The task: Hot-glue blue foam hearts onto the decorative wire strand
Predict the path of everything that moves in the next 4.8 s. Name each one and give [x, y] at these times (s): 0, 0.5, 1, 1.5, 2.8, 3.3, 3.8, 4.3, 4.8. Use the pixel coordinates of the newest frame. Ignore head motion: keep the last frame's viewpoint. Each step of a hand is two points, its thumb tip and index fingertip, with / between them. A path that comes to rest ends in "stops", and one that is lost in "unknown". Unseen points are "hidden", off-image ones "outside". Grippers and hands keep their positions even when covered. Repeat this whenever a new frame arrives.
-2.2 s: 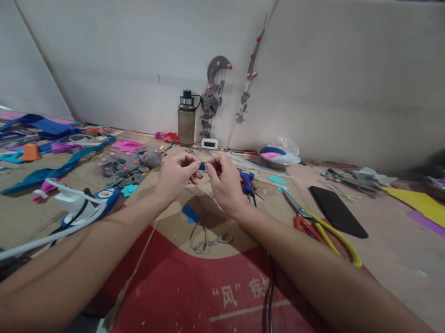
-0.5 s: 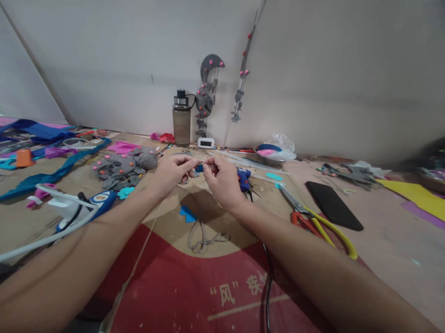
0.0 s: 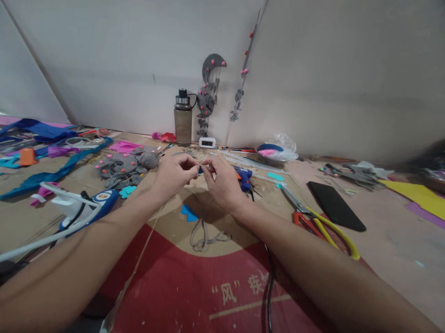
blue hot glue gun: [245, 177] [245, 177] [245, 177] [245, 177] [245, 177] [245, 177] [235, 171] [215, 140] [211, 148]
blue foam heart: [201, 169] [199, 168] [203, 170] [202, 171] [174, 148] [182, 148] [188, 157] [183, 156] [184, 155]
grey cord strand: [203, 242] [203, 242] [204, 241] [203, 242] [168, 186] [199, 230] stops
left hand: [199, 168]/[200, 170] [199, 165]/[198, 166] [200, 158]/[202, 168] [206, 166]/[203, 170] [172, 145]/[170, 147] [179, 146]/[177, 149] [187, 154]/[185, 157] [181, 153]/[179, 157] [182, 152]/[179, 157]
right hand: [204, 168]/[202, 167] [203, 166]/[202, 165] [209, 166]/[208, 170] [206, 167]/[206, 170] [183, 200]/[188, 207] [237, 165]/[241, 170] [237, 175]/[244, 178] [219, 165]/[218, 155] [206, 171]/[205, 171]

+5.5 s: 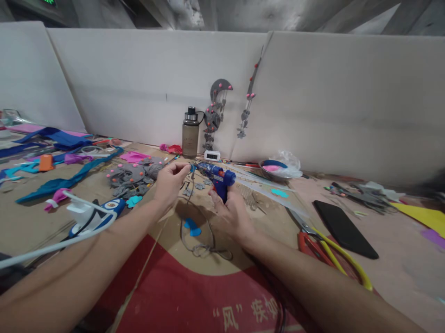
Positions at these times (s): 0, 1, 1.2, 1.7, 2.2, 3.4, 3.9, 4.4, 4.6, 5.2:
blue hot glue gun: [220, 176] [219, 177] [220, 177] [218, 178] [221, 178] [222, 177] [219, 179] [221, 178] [222, 178] [235, 173]
right hand: [213, 189]/[213, 185] [214, 189]/[213, 180] [214, 189]/[214, 181] [212, 192]/[211, 186] [213, 190]/[213, 184] [215, 189]/[214, 185] [213, 192]/[213, 184] [212, 191]/[213, 184] [212, 190]/[213, 186] [230, 182]/[230, 180]

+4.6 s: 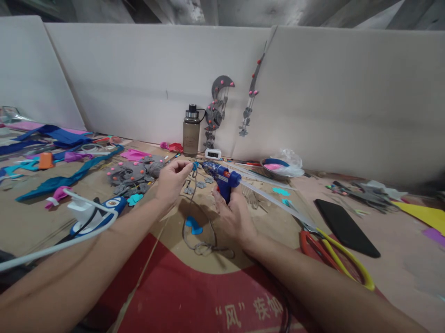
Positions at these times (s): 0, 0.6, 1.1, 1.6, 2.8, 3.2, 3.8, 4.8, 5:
blue hot glue gun: [225, 177] [237, 171] [234, 185] [251, 191] stops
blue foam heart: [195, 166] [195, 166] [200, 168] [202, 168] [210, 174] [211, 176] [210, 178] [212, 182] [213, 183]
left hand: [193, 164]/[191, 167] [193, 164]/[191, 167] [197, 166]/[196, 170] [198, 167]/[198, 169] [209, 170]/[207, 169] [212, 172]/[211, 174] [210, 171]/[209, 177] [215, 174]/[214, 179] [219, 179]/[215, 181]
right hand: [214, 189]/[215, 185] [231, 180]/[231, 178] [235, 177]/[240, 183] [207, 170]/[210, 170] [217, 170]/[216, 174] [217, 172]/[215, 176] [216, 174]/[214, 178] [219, 178]/[218, 182] [218, 179]/[217, 183]

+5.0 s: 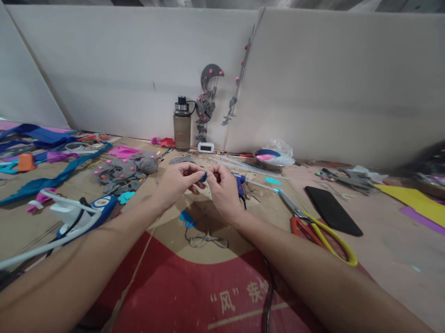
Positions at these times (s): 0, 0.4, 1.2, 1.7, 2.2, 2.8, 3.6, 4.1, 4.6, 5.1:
left hand: [209, 172]/[206, 175] [204, 173]/[201, 179] [203, 176]/[200, 182] [203, 177]/[201, 182] [203, 177]/[201, 182] [202, 178]/[201, 183] [202, 179]/[206, 179] [198, 176]/[201, 178] [201, 177]/[201, 178] [198, 170]/[196, 170]
right hand: [209, 172]/[209, 176] [208, 176]/[207, 179] [206, 179]/[205, 182] [207, 178]/[205, 181] [207, 179]/[207, 182] [207, 179]/[206, 182] [207, 179]/[206, 181] [205, 180]/[205, 178] [207, 176]/[207, 180] [206, 176]/[203, 183]

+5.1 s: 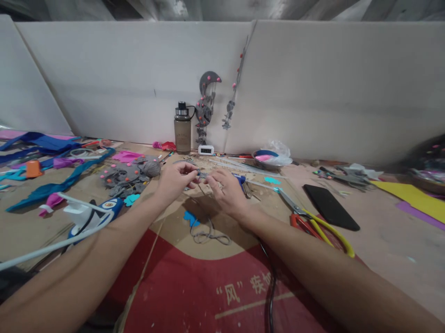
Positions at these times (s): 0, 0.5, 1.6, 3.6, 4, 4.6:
blue hot glue gun: [241, 180] [233, 179] hidden [230, 166] [234, 171] [239, 180]
blue foam heart: [198, 174] [195, 170] [188, 165] [191, 166] [195, 168] [202, 173]
left hand: [200, 171]/[198, 171] [197, 169]/[195, 168] [190, 163]/[185, 162] [192, 165]/[189, 164] [195, 168]/[193, 167] [200, 173]/[201, 172]
right hand: [209, 177]/[205, 184] [230, 186]/[237, 187] unknown

